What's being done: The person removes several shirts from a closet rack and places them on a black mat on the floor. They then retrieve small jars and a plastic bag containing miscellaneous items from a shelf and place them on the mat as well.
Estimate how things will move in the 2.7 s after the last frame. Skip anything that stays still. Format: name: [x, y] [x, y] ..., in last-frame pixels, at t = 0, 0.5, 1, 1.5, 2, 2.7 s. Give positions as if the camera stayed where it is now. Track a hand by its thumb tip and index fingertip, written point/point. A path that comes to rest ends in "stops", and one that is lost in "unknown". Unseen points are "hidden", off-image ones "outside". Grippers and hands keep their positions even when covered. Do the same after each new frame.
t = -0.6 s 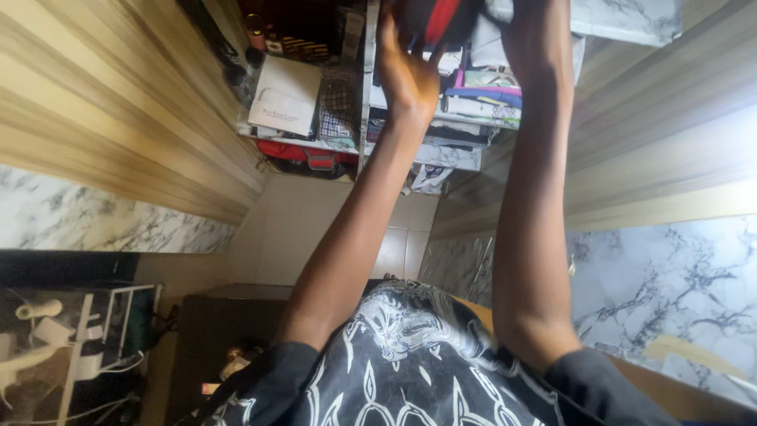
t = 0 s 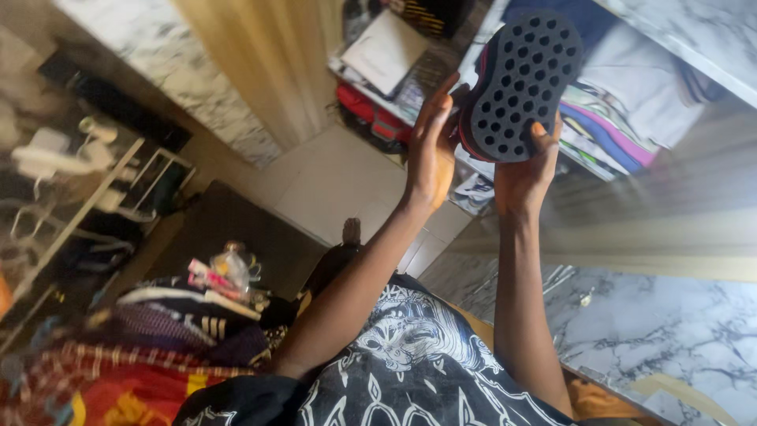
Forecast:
black and red hair twist sponge: [522, 86] [250, 181] [167, 248] [179, 257] [181, 275] [181, 275]
left hand: [442, 103]/[452, 75] [245, 219]/[216, 192] [84, 337]/[89, 309] [38, 354]/[51, 313] [44, 349]/[59, 308] [158, 223]/[186, 196]
right hand: [537, 129]/[542, 92] [276, 208]/[267, 176] [180, 264]/[187, 250] [182, 280]/[184, 266] [185, 264]/[192, 256] [324, 174]/[304, 158]

